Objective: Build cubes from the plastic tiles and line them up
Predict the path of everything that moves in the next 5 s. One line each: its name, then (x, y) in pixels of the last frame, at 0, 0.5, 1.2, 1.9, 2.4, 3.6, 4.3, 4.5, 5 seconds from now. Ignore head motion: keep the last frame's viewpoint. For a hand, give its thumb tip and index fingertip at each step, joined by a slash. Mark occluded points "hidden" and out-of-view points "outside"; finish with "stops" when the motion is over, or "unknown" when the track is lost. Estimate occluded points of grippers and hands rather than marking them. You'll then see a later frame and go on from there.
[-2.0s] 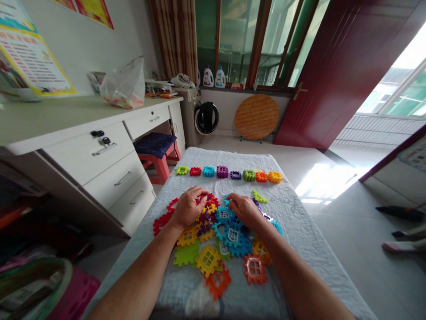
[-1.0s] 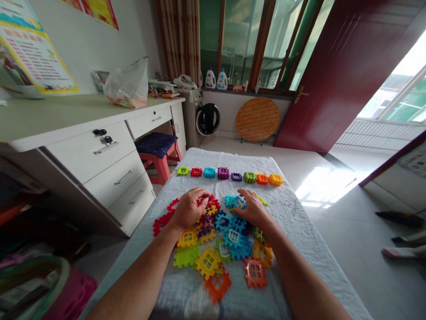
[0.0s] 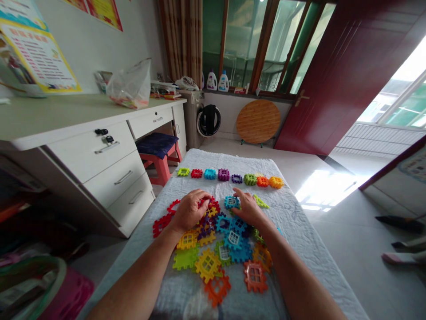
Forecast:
light blue window tiles: (232, 203) (228, 204) (227, 202) (228, 203) (211, 173) stops
left hand: (208, 200)/(212, 201) (223, 216)/(227, 196) (224, 208)/(229, 197) (223, 210)/(231, 194) (208, 180)/(211, 169) (208, 179)/(212, 172) (211, 177)/(214, 161) (211, 187)/(215, 175) (196, 194)/(203, 189)
right hand: (234, 209)/(232, 190) (232, 211)/(229, 187) (232, 211)/(230, 187) (233, 209)/(229, 194) (240, 204)/(238, 190) (243, 203)/(239, 191) (252, 197)/(247, 189) (248, 200)/(243, 197) (241, 211)/(232, 201)

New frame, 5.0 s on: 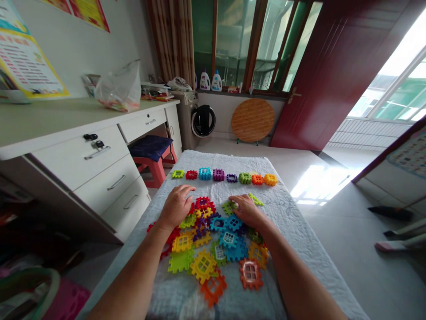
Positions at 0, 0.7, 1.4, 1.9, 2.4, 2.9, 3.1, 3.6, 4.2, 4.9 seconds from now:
lime green window tiles: (229, 207) (249, 190) (240, 199) stops
left hand: (190, 196)/(197, 190) (192, 207)/(191, 200) (191, 196)/(192, 195) (190, 195)/(191, 194) (189, 195)/(190, 194) (189, 195)/(191, 193) (189, 195)/(191, 193) (190, 195)/(192, 193) stops
right hand: (236, 210)/(227, 201) (253, 188)/(253, 185) (247, 209)/(241, 207) (251, 219)/(243, 216) (247, 197)/(247, 195) (246, 200)/(242, 190) (244, 205)/(237, 190) stops

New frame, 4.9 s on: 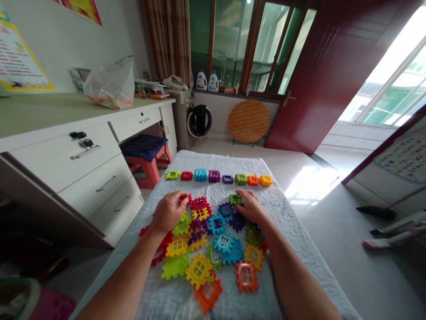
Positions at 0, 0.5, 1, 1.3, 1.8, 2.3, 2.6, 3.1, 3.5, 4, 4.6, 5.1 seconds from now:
lime green window tiles: (236, 200) (236, 201) (237, 201) (237, 201) (237, 202) (237, 202) (238, 202) (238, 202) (246, 179) (241, 176) stops
right hand: (237, 206)/(235, 192) (237, 207)/(235, 193) (237, 206)/(236, 193) (237, 206)/(235, 193) (239, 207)/(235, 193) (237, 208)/(235, 193) (238, 208)/(235, 193) (239, 209)/(235, 193) (247, 186)/(244, 172) (244, 181)/(239, 170) (243, 182)/(238, 170) (255, 189)/(253, 175)

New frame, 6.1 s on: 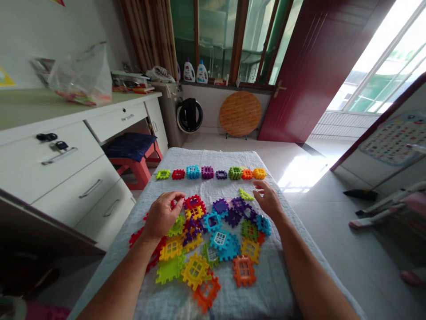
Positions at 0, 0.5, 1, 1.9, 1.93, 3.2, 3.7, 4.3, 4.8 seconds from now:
dark purple window tile: (238, 204) (238, 204) (238, 204) (238, 204) (238, 204) (238, 204) (240, 204) (242, 196) (238, 201)
right hand: (255, 191)/(252, 184) (254, 192)/(251, 185) (252, 194)/(248, 187) (229, 209)/(221, 205) (229, 208)/(221, 206) (248, 191)/(246, 185) (242, 208)/(235, 200) (246, 195)/(241, 189) (239, 206)/(237, 194)

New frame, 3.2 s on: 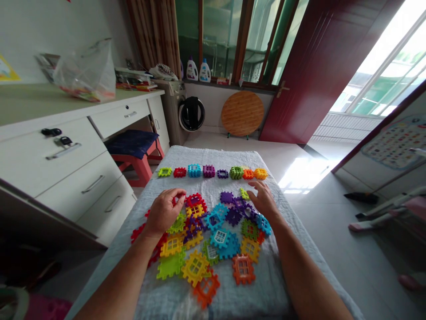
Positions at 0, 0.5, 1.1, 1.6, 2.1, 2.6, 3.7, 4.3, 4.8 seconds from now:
dark purple window tile: (240, 204) (240, 203) (243, 196) (239, 200) (228, 196) (227, 197) (227, 197) hidden hidden
dark purple cutout tile: (249, 212) (249, 212) (249, 212) (249, 212) (249, 212) (249, 212) (241, 196) (227, 196) (227, 196)
right hand: (248, 191)/(247, 185) (243, 207)/(236, 200) (246, 195)/(242, 189) (239, 205)/(238, 194) (229, 203)/(228, 192) (248, 200)/(246, 196) (239, 201)/(237, 189) (228, 202)/(224, 189) (228, 202)/(224, 188)

